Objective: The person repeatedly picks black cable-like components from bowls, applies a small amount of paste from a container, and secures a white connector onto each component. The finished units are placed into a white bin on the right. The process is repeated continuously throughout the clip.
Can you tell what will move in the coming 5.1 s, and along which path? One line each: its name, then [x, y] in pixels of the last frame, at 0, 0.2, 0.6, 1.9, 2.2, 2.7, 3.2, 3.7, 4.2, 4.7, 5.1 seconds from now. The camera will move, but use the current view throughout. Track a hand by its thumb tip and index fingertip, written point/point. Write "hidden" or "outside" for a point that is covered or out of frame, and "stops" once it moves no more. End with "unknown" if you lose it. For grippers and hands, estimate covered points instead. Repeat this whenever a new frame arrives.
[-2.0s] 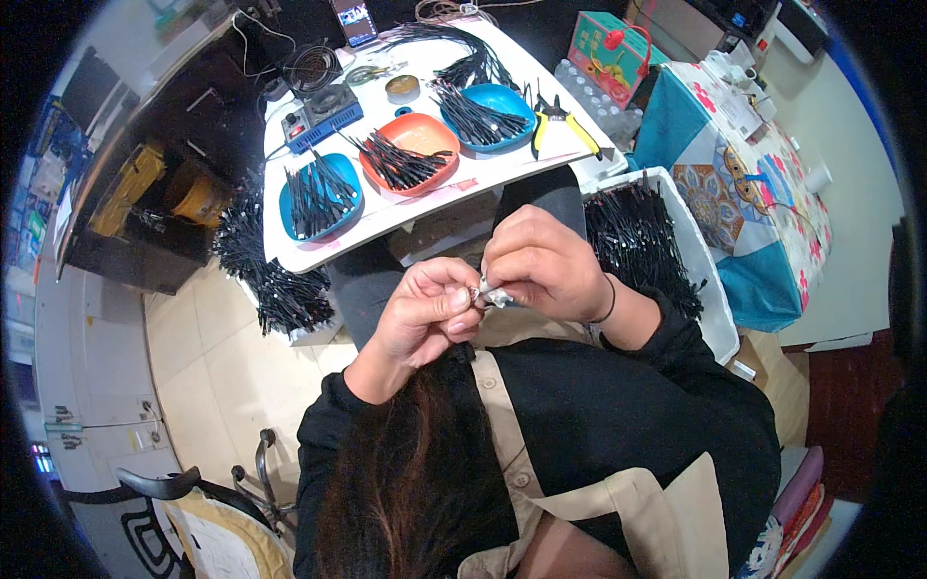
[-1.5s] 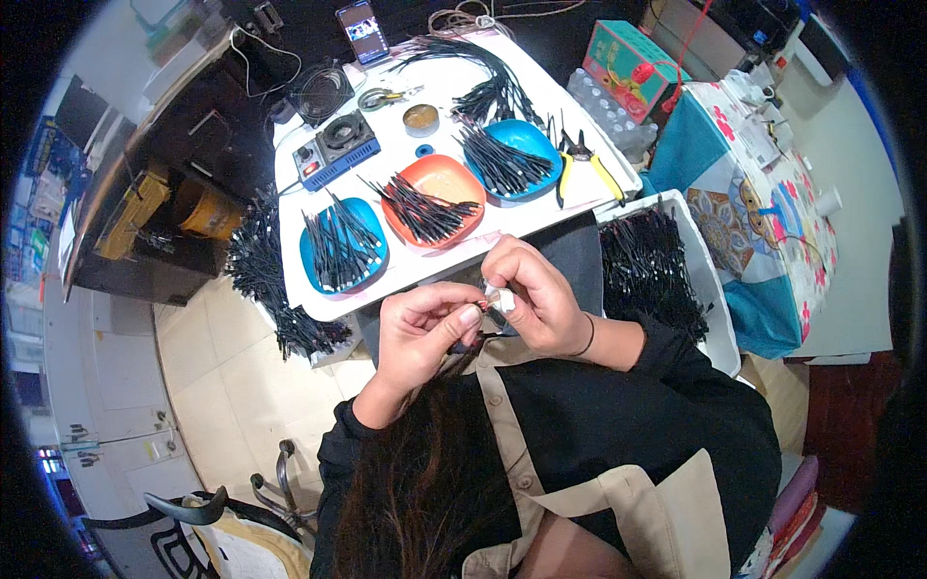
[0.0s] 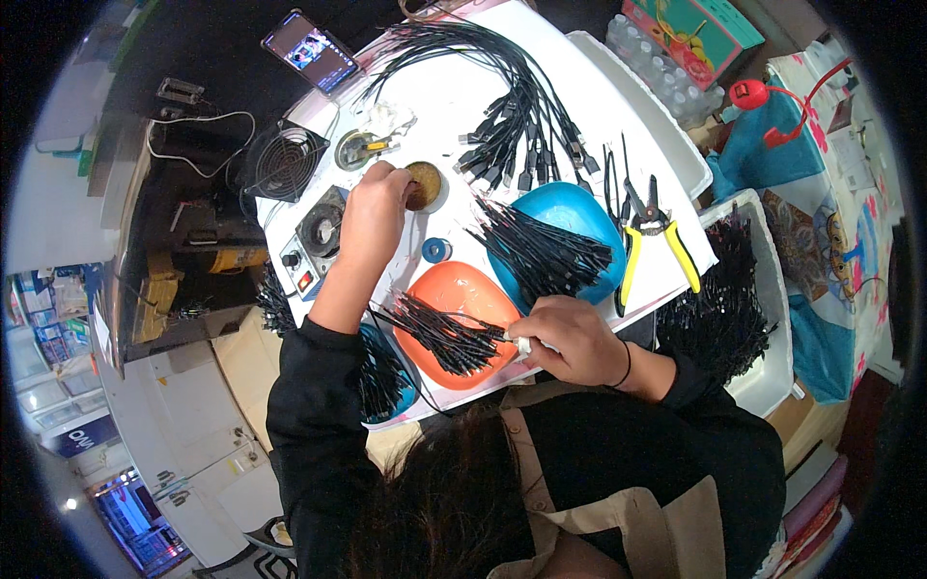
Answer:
black multi-head cable bundle: [385, 330] [386, 328] [387, 328] [313, 341] [314, 341] [339, 383] [777, 440] [729, 260] hidden hidden hidden
left hand: [408, 190]/[407, 181] [406, 186]/[405, 178] [406, 185]/[410, 175] [310, 234]/[312, 228] [311, 235]/[311, 230] [319, 349]/[318, 333] [599, 429]/[602, 371] [512, 398]/[517, 390] [492, 404]/[500, 396] [359, 309]/[350, 318] [365, 319]/[360, 327]
right hand: [526, 343]/[513, 331] [525, 346]/[512, 332] [522, 347]/[511, 330] [525, 354]/[515, 346] [526, 353]/[515, 345] [497, 393]/[475, 370] [799, 442]/[791, 425] [729, 263]/[736, 262] [743, 249]/[746, 239] [641, 325]/[635, 313] [426, 322]/[435, 307]

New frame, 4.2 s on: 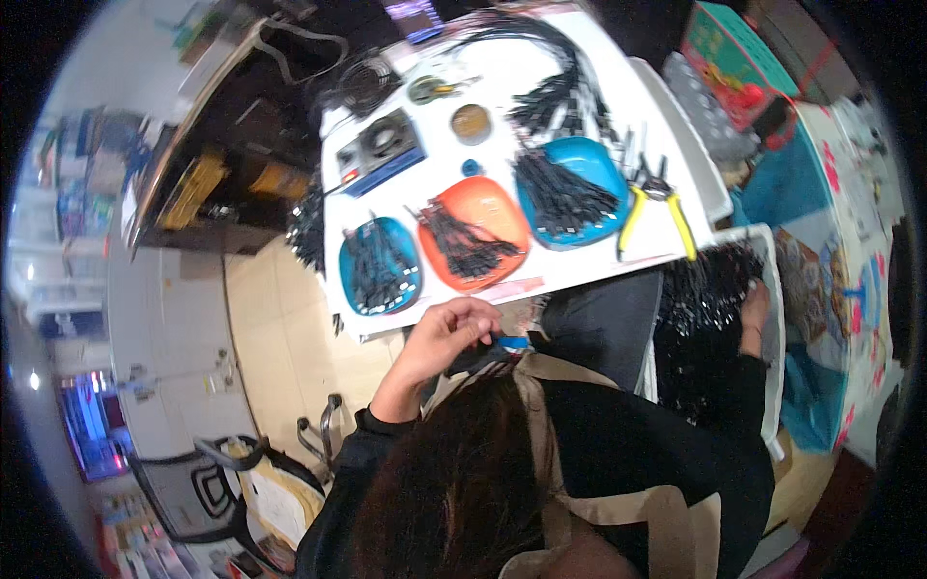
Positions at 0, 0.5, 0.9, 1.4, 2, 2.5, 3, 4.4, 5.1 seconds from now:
black multi-head cable bundle: hidden hidden [387, 220] [351, 240] [409, 283] [402, 318] [394, 337] [397, 407] [405, 363]
short black cable with red wire tip: hidden hidden hidden [446, 208] [427, 321] hidden hidden hidden hidden
left hand: [486, 323]/[495, 321] [389, 217]/[377, 225] [392, 227]/[384, 235] [352, 242]/[358, 229] [384, 268]/[394, 257] [392, 296]/[397, 281] [386, 327]/[397, 316] [387, 397]/[399, 386] [405, 364]/[410, 349]
right hand: [750, 286]/[754, 279] [639, 271]/[634, 258] [447, 230]/[459, 220] [457, 220]/[466, 219] [425, 297]/[428, 288] [418, 288]/[417, 271] [394, 319]/[391, 301] [392, 395]/[388, 376] [397, 358]/[394, 355]

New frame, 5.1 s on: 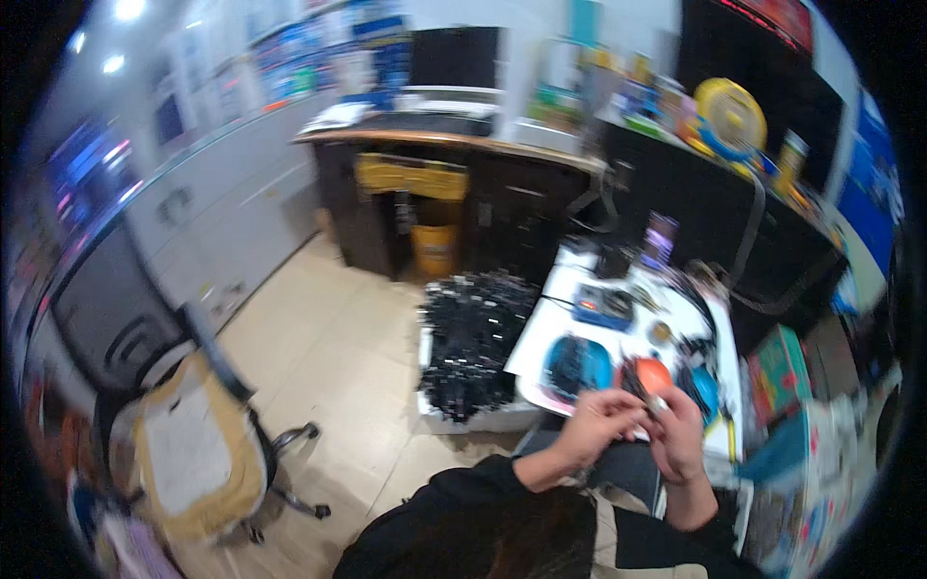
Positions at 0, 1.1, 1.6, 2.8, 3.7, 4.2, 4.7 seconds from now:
black multi-head cable bundle: [645, 411] [637, 442] [636, 401] [676, 413] [663, 422] [652, 407] [671, 372]
left hand: [640, 413]/[645, 407] [635, 437]/[639, 434] [637, 399]/[641, 400] [683, 403]/[688, 400] [666, 414]/[670, 416] [655, 402]/[658, 406] [677, 344]/[685, 348]
right hand: [653, 402]/[650, 400] [649, 429]/[639, 421] [683, 399]/[690, 400] [699, 400]/[697, 394] [691, 398]/[683, 395] [702, 343]/[708, 347] [680, 423]/[686, 424]

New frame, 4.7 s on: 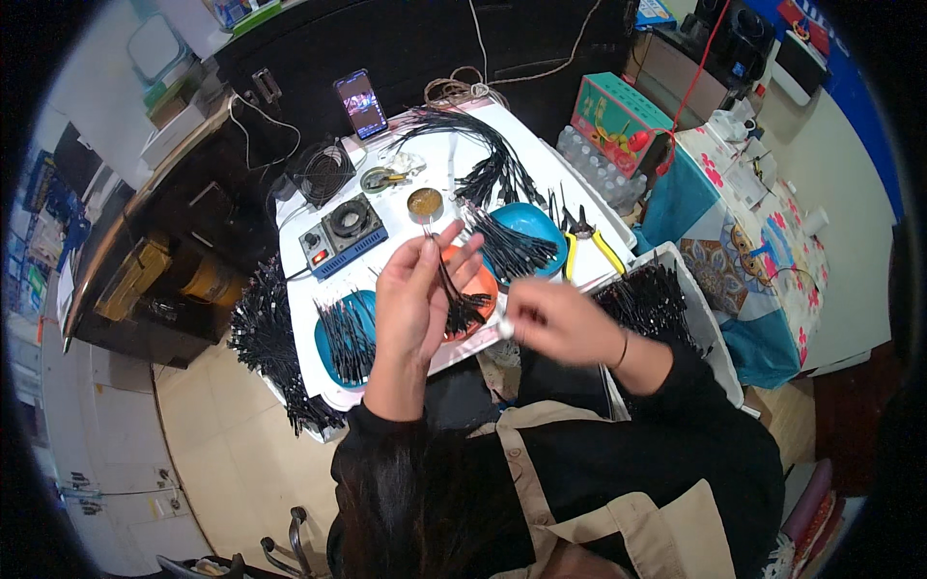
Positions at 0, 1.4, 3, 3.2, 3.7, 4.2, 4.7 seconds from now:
black multi-head cable bundle: [448, 282] [486, 351] [491, 369] [492, 373] [491, 376] [492, 365] [489, 377]
left hand: [428, 242]/[444, 237] [477, 331]/[488, 316] [492, 346]/[494, 337] [495, 354]/[497, 344] [491, 376]/[499, 373] [494, 371]/[497, 357] [498, 375]/[501, 370]
right hand: [513, 326]/[522, 319] [498, 320]/[495, 314] [500, 329]/[509, 327] [499, 341]/[512, 334] [531, 369]/[513, 348] [520, 353]/[512, 353] [527, 365]/[524, 350]

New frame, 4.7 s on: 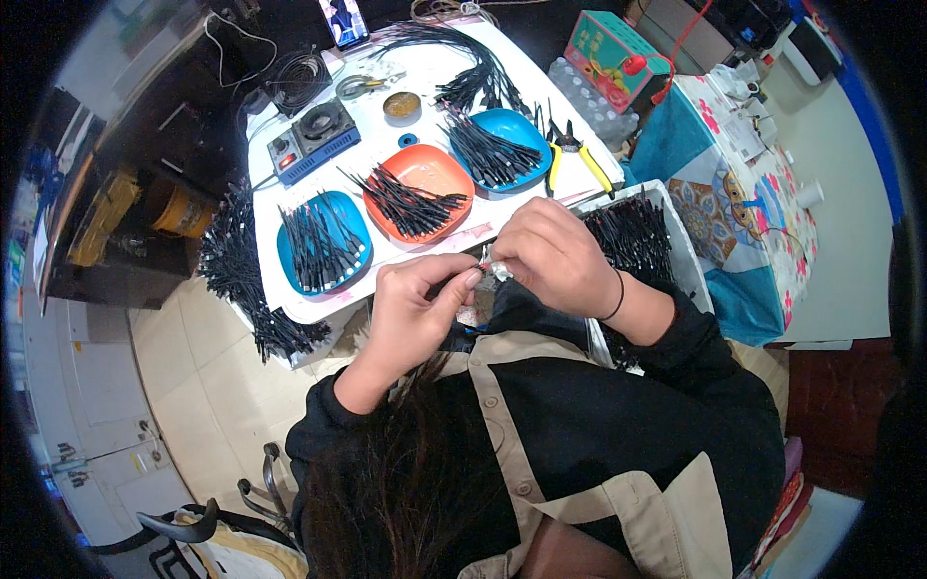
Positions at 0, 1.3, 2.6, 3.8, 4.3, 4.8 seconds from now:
black multi-head cable bundle: [461, 278] [457, 313] [469, 317] [464, 279] [361, 182] [335, 193]
left hand: [471, 276]/[475, 272] [435, 299]/[453, 295] [470, 314]/[477, 305] [462, 282]/[471, 268] [392, 105]/[392, 102] [391, 112]/[392, 106]
right hand: [504, 266]/[502, 247] [488, 288]/[477, 270] [495, 303]/[496, 298] [490, 271]/[481, 260] [488, 257]/[479, 249] [484, 265]/[476, 258]

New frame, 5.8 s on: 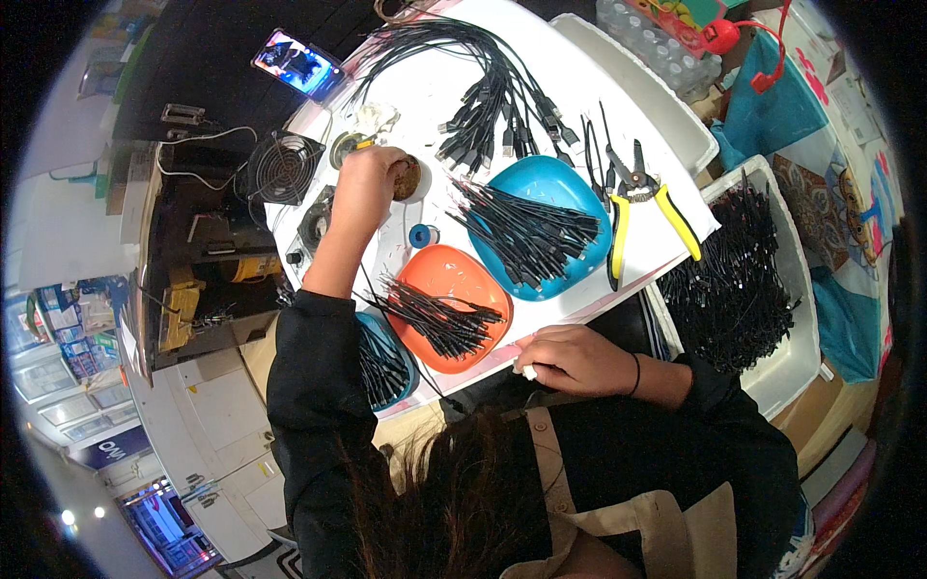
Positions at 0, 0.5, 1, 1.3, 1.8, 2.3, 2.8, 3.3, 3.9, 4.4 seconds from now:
black multi-head cable bundle: [369, 297] [339, 317] [311, 331] [314, 329] [314, 342] [429, 438] [867, 326] [743, 226] hidden hidden
short black cable: hidden hidden hidden hidden hidden hidden hidden hidden [351, 323] [334, 337]
short black cable with red wire tip: hidden hidden hidden hidden hidden hidden hidden hidden [423, 278] [393, 279]
left hand: [398, 166]/[402, 159] [344, 197]/[341, 189] [306, 235]/[305, 227] [310, 230]/[310, 222] [304, 237]/[301, 234] [369, 421]/[380, 400] [534, 399]/[542, 377] [467, 401]/[475, 391] [373, 316]/[367, 323] [334, 336]/[334, 331]
right hand: [534, 370]/[523, 365] [537, 367]/[527, 362] [534, 364]/[525, 354] [534, 364]/[524, 353] [535, 370]/[527, 365] [473, 459]/[448, 408] [849, 356]/[837, 347] [755, 233]/[760, 224] [434, 279]/[444, 273] [407, 287]/[401, 273]

